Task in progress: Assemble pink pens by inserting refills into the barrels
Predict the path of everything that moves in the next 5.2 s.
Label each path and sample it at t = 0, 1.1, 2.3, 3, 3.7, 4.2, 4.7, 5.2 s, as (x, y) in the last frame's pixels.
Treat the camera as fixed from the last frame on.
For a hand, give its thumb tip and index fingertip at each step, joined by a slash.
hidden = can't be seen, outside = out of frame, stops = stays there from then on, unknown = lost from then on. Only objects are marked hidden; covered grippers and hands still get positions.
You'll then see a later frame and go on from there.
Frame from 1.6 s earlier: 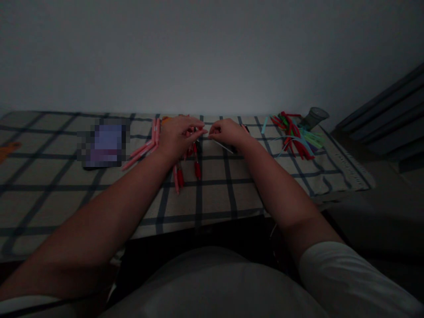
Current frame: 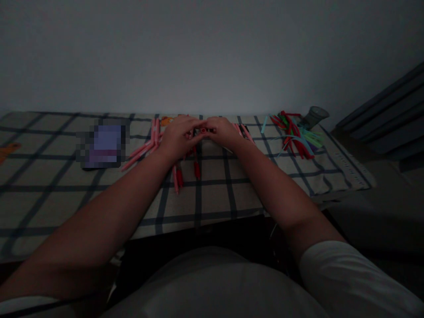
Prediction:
pink pen barrel: (197, 132) (197, 132) (197, 132) (193, 122) (196, 127) stops
left hand: (205, 135)/(207, 126) (206, 135)/(209, 129) (206, 134)/(207, 129) (198, 122)/(200, 116) (200, 128)/(202, 122) stops
right hand: (195, 135)/(194, 133) (197, 135)/(194, 132) (198, 135)/(193, 132) (213, 132)/(213, 132) (215, 139)/(214, 140) (214, 141)/(215, 142) stops

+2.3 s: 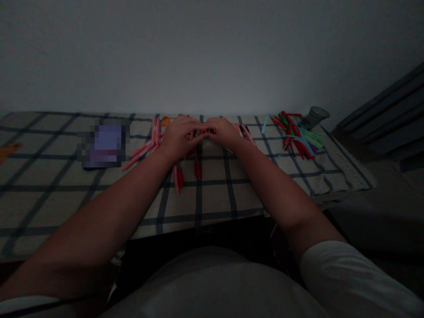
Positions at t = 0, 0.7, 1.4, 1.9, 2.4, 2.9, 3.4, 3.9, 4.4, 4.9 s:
white pen refill: (225, 148) (221, 144) (221, 145) (222, 146) (224, 147) (220, 144) (219, 143) (214, 122) (213, 115) (208, 117)
pink pen barrel: (197, 133) (194, 122) (196, 127) stops
left hand: (206, 134)/(208, 129) (199, 123)/(200, 116) (200, 128)/(203, 122) (200, 128)/(202, 123) (200, 127)/(202, 123) (200, 128)/(202, 123) (201, 127)/(202, 123) (201, 127)/(201, 126) stops
right hand: (198, 135)/(194, 132) (213, 132)/(213, 132) (215, 139)/(215, 140) (214, 141)/(215, 142) (214, 144)/(215, 144) (213, 142)/(212, 143) (208, 137)/(213, 140) (209, 99)/(216, 112) (217, 89)/(222, 106) (209, 96)/(216, 111)

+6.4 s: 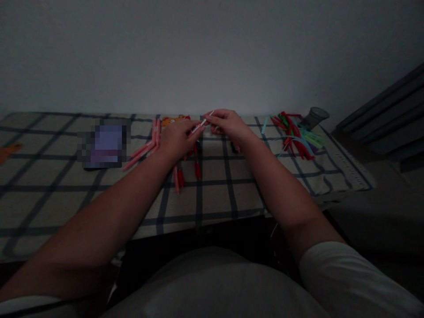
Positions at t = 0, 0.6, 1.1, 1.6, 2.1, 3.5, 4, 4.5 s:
left hand: (203, 128)/(203, 124) (201, 128)/(201, 125) (199, 129)/(198, 128) (199, 131)/(198, 124) (199, 132)/(199, 127) (200, 133)/(200, 130) (200, 133)/(199, 129) (198, 135)/(198, 133)
right hand: (198, 115)/(203, 121) (198, 119)/(203, 127) (221, 139)/(218, 141) (221, 137)/(219, 140) (215, 135)/(219, 141) (221, 138)/(217, 140) (221, 139)/(219, 144) (213, 131)/(211, 130)

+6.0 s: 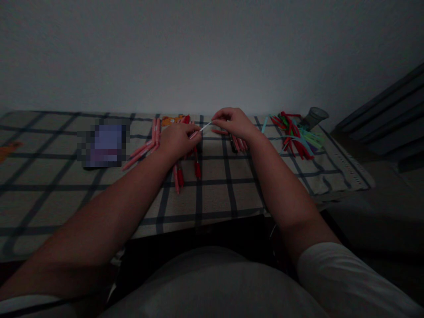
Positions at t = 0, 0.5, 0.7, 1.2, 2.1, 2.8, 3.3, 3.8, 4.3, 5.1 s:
right hand: (211, 123)/(211, 123) (212, 122)/(212, 123) (210, 123)/(212, 123) (210, 122)/(213, 123) (209, 126)/(212, 126) (208, 129)/(209, 129) (215, 130)/(212, 127) (213, 132)/(217, 136) (212, 135)/(216, 138) (215, 125)/(213, 128)

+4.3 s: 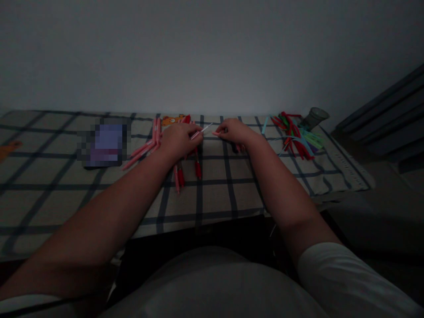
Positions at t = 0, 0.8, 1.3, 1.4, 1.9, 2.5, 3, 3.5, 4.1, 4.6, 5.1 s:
short pink pen tip section: (217, 133) (218, 125) (218, 122) (218, 120) (217, 119) (217, 118) (217, 118) (215, 120) (214, 120) stops
right hand: (212, 134)/(216, 138) (215, 125)/(214, 128) (219, 114)/(219, 115) (219, 113)/(220, 114) (211, 108)/(216, 117) (212, 108)/(220, 114) (213, 109)/(218, 117) (213, 113)/(218, 118) (211, 113)/(216, 118) stops

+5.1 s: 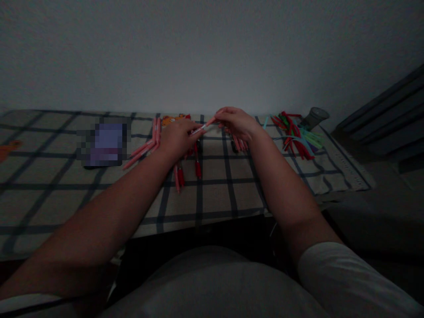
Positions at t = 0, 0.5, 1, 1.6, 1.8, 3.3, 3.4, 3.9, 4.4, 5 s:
right hand: (209, 115)/(216, 117) (208, 120)/(213, 119) (209, 122)/(213, 119) (210, 122)/(212, 118) (210, 124)/(211, 120) (206, 121)/(215, 127) (205, 120)/(215, 128) (203, 112)/(218, 133) (205, 109)/(216, 124) (211, 119)/(212, 120)

